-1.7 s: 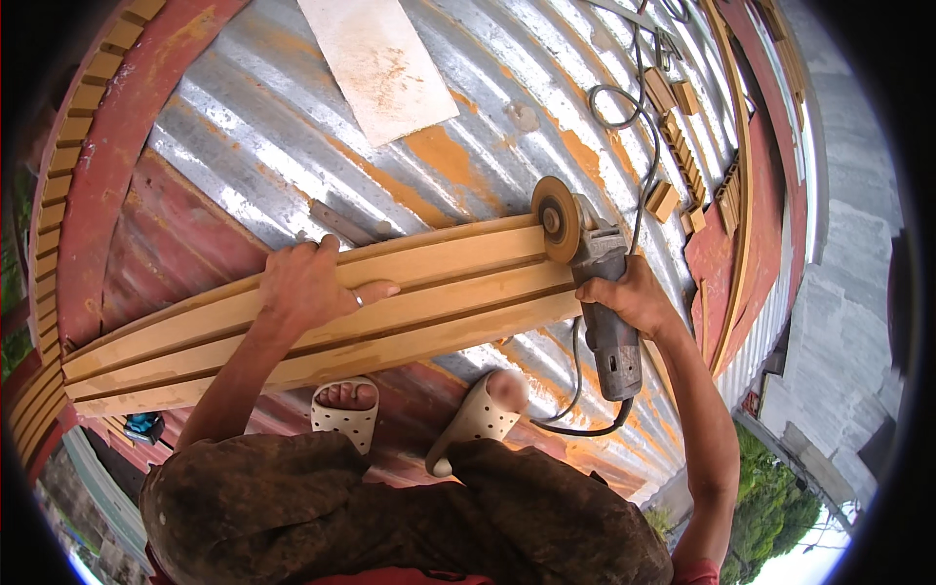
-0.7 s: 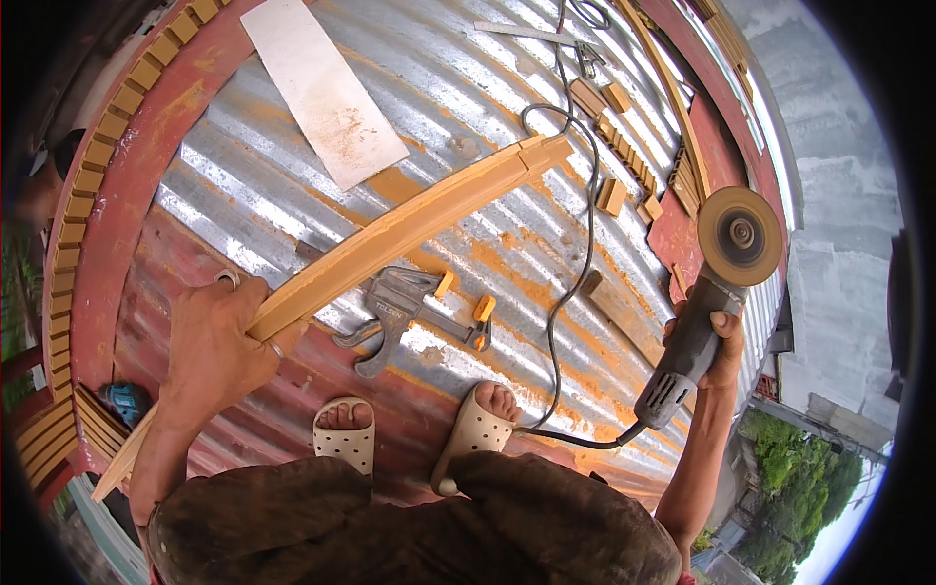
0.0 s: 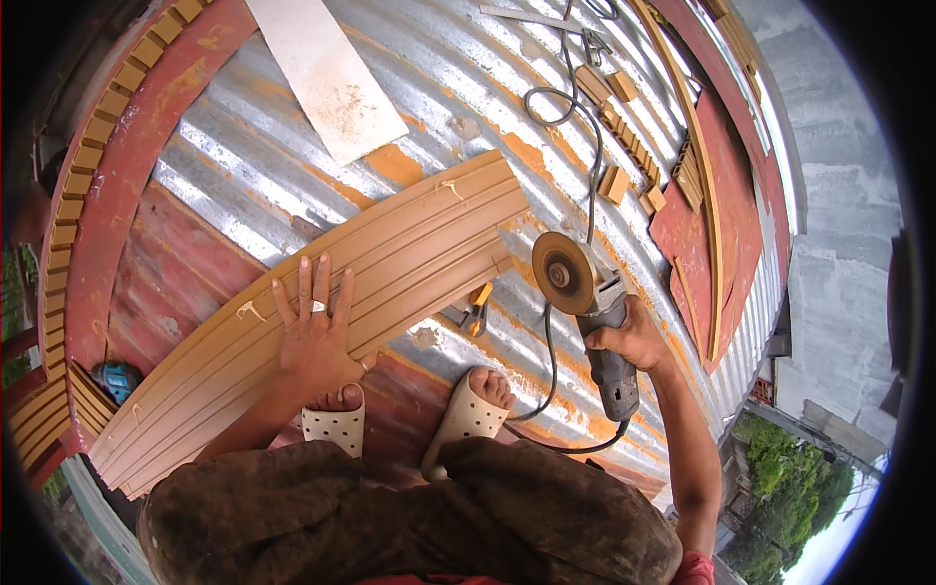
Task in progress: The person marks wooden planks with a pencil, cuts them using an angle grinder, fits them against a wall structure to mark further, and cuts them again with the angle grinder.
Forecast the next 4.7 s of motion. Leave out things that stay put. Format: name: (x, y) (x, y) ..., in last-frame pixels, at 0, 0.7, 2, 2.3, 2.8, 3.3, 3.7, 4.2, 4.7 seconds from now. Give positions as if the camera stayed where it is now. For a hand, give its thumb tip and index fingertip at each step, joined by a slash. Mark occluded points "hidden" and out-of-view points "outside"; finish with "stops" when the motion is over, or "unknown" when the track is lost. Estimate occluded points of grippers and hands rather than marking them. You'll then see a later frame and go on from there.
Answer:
grey corded angle grinder: (600, 322) (573, 306) (568, 294) stops
long fluted wooden plank: (322, 310) (316, 312) hidden (307, 314) stops
right hand: (590, 340)/(592, 313) (564, 326)/(569, 290) (557, 316)/(562, 287) stops

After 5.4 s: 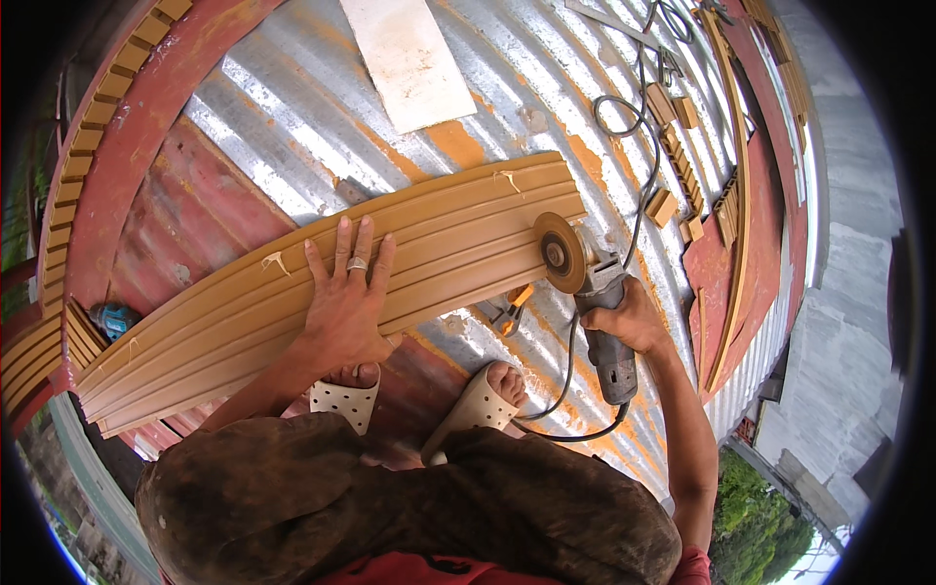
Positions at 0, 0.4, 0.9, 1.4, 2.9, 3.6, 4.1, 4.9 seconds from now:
grey corded angle grinder: (600, 301) (671, 312) (674, 285) (684, 350) (562, 318) stops
long fluted wooden plank: (335, 285) (334, 287) (322, 280) (392, 282) (388, 291) stops
left hand: (394, 335)/(385, 236) (358, 354)/(317, 260) (319, 294)/(287, 230) (386, 300)/(347, 257) (371, 309)/(367, 270) stops
right hand: (586, 323)/(598, 298) (657, 325)/(656, 297) (666, 293)/(665, 277) (695, 334)/(677, 332) (574, 300)/(562, 303) stops

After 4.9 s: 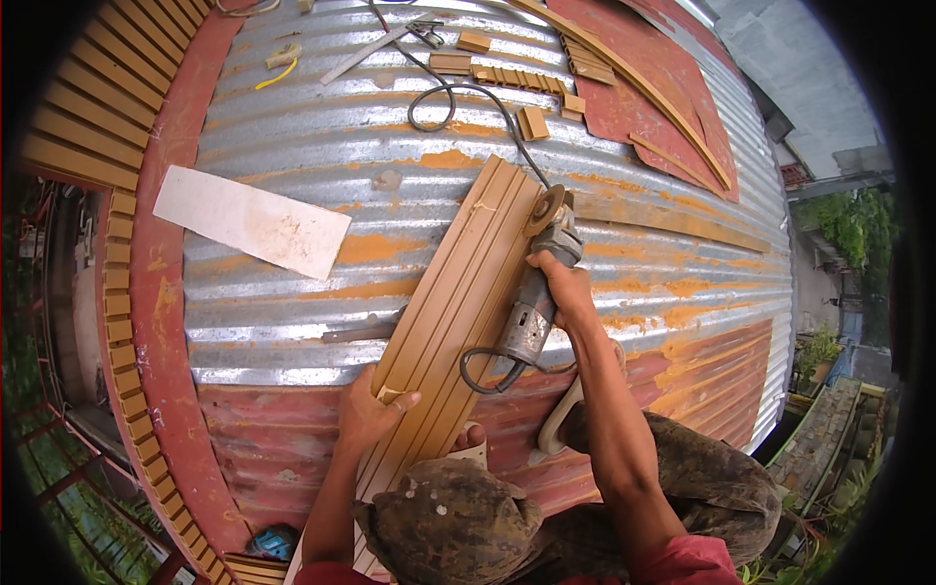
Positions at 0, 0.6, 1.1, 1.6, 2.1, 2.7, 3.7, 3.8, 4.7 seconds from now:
grey corded angle grinder: (544, 273) (576, 273) (689, 224) (737, 168) (712, 179) (684, 163) (569, 184) (566, 185) (535, 176)
long fluted wooden plank: (418, 370) (426, 373) (402, 365) (318, 335) (371, 374) (394, 413) (331, 419) stops
left hand: (415, 394)/(393, 374) (427, 401)/(389, 364) (455, 425)/(423, 375) (312, 326)/(304, 316) (371, 404)/(338, 392) (480, 247)/(443, 246) (581, 277)/(564, 277) (572, 279)/(557, 274) (582, 308)/(547, 264)
right hand: (534, 257)/(535, 264) (571, 255)/(565, 261) (692, 207)/(677, 212) (739, 159)/(727, 162) (711, 188)/(703, 173) (686, 162)/(677, 153) (549, 165)/(537, 173) (549, 164)/(535, 170) (564, 221)/(552, 185)

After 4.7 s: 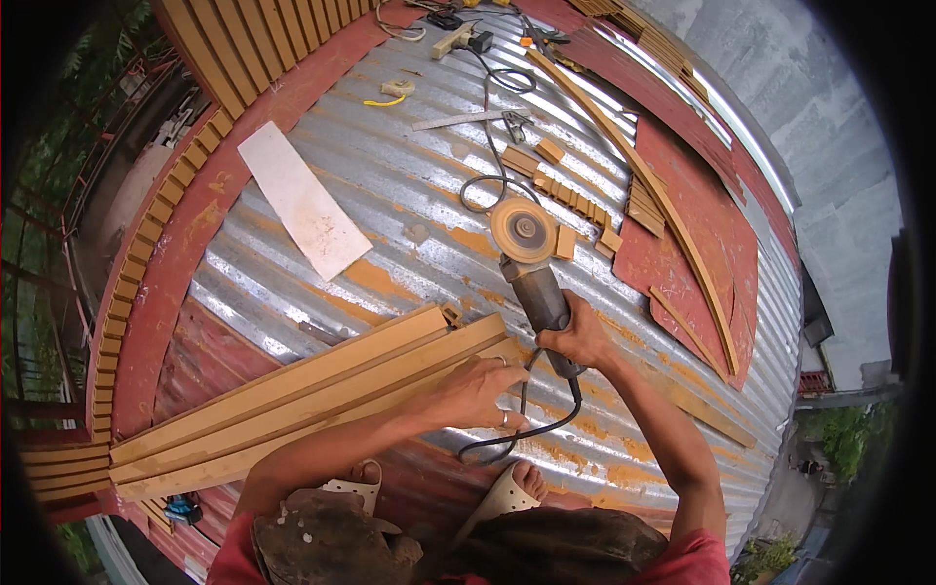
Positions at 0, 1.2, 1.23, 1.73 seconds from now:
grey corded angle grinder: (538, 287) (450, 193) (440, 199) (438, 201)
left hand: (519, 417)/(510, 366) outside outside outside
right hand: (543, 336)/(551, 302) (456, 229)/(457, 199) (454, 230)/(458, 201) (456, 234)/(472, 195)

